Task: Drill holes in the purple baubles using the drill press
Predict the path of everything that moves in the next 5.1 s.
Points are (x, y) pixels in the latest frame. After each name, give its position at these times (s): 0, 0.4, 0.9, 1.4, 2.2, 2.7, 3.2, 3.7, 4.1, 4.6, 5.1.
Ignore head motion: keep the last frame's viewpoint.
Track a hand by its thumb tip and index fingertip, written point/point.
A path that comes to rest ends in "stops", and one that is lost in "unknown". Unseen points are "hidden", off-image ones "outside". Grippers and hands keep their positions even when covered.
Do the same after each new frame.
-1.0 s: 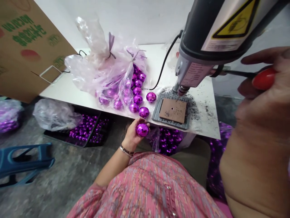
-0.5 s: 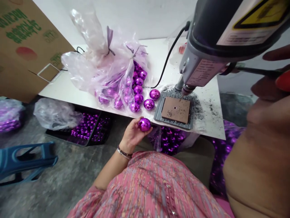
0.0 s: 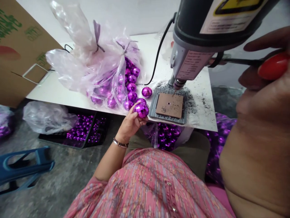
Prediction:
shiny purple bauble: (142, 111) (153, 104) (165, 96) (168, 97) (170, 100) (171, 100) (171, 100) (171, 100) hidden hidden hidden
shiny purple bauble: (141, 102) (141, 102) (141, 102) (141, 102) (141, 102) (141, 102) (141, 102) (141, 102) (141, 102) (142, 112) (169, 97)
drill press lever with red knob: (273, 67) (274, 65) (275, 64) (279, 64) (264, 69) (242, 86) (229, 93) (281, 54) outside (278, 54) (272, 55)
left hand: (141, 110)/(141, 104) (155, 102)/(152, 99) (169, 98)/(162, 93) (171, 101)/(165, 90) (172, 106)/(170, 93) (172, 106)/(170, 94) (172, 106)/(170, 93) (172, 107)/(171, 95) (172, 131)/(171, 112) (144, 114)/(139, 105) (168, 98)/(165, 93)
right hand: outside/(248, 47) outside/(245, 63) unknown

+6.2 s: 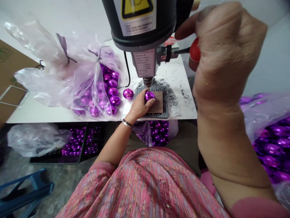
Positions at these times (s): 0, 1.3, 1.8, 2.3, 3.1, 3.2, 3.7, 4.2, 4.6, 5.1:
shiny purple bauble: (150, 96) (149, 96) (151, 97) (151, 97) (150, 103) (154, 112) hidden hidden hidden hidden
shiny purple bauble: (128, 94) (128, 94) (128, 94) (128, 94) (128, 94) (128, 94) (129, 93) (139, 96) (145, 96) (150, 97)
drill press lever with red knob: (196, 50) hidden (191, 63) (186, 81) (202, 39) (203, 36) (204, 42) (198, 47) stops
left hand: (154, 99)/(149, 88) (150, 101)/(150, 90) (153, 102)/(151, 90) (154, 102)/(151, 92) (155, 110)/(152, 98) (158, 121)/(155, 104) (132, 93)/(128, 91) (143, 95)/(141, 92) (149, 98)/(148, 94) (152, 104)/(150, 91)

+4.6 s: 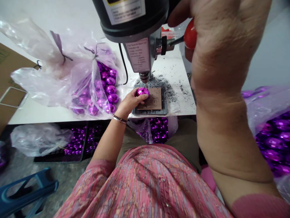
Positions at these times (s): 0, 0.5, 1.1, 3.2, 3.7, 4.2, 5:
shiny purple bauble: (143, 93) (148, 94) (149, 95) (156, 135) hidden hidden hidden
shiny purple bauble: (113, 98) (113, 98) (113, 98) (113, 98) (113, 99) (116, 93) (126, 109)
drill press lever with red knob: (191, 34) (190, 35) (183, 66) hidden (201, 22) (199, 27) (195, 36)
left hand: (147, 95)/(146, 90) (151, 100)/(148, 87) (152, 101)/(150, 91) (159, 145)/(156, 124) (112, 101)/(113, 96) (118, 97)/(114, 86) (115, 104)/(132, 100)

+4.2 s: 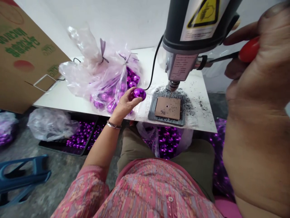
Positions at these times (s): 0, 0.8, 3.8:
shiny purple bauble: (139, 94) (144, 112) (169, 102)
drill press lever with red knob: (250, 50) (246, 56) hidden
left hand: (141, 99)/(138, 89) (137, 104)/(152, 104) (171, 108)/(170, 98)
right hand: (274, 7)/(239, 46) (278, 14)/(230, 47) unknown

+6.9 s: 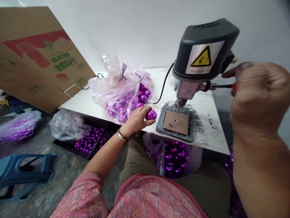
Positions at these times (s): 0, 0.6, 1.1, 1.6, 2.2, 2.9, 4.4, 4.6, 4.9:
shiny purple bauble: (151, 115) (166, 115) (173, 115) (177, 116) (177, 116) (177, 116) hidden hidden hidden
shiny purple bauble: (144, 106) (144, 106) (144, 106) (144, 106) (144, 106) (144, 106) (142, 105) (149, 106) (157, 112)
drill press lever with red knob: (235, 88) (238, 86) (239, 81) (237, 83) (229, 101) (220, 111) hidden (241, 87) (240, 87)
left hand: (152, 121)/(152, 110) (167, 112)/(165, 113) (176, 115)/(175, 112) (180, 122)/(177, 115) (180, 122)/(177, 118) (181, 123)/(178, 117) (142, 110)/(142, 101) (148, 108)/(147, 102) (157, 110)/(158, 109)
right hand: (246, 68)/(229, 87) (249, 60)/(241, 86) (252, 49)/(231, 79) (250, 54)/(228, 81) (238, 93)/(215, 87) (223, 108)/(208, 98) unknown

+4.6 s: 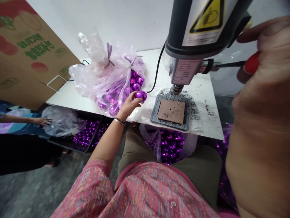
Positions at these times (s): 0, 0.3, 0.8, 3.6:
shiny purple bauble: (141, 96) (151, 102) (171, 105) (175, 105)
drill press lever with red knob: (253, 63) (251, 63) (249, 63) (240, 72)
left hand: (141, 98)/(140, 91) (150, 100)/(151, 99) (169, 111)/(168, 99) (173, 112)/(173, 100)
right hand: (276, 25)/(233, 38) (287, 19)/(231, 46) (281, 18)/(232, 52) (255, 54)/(221, 51)

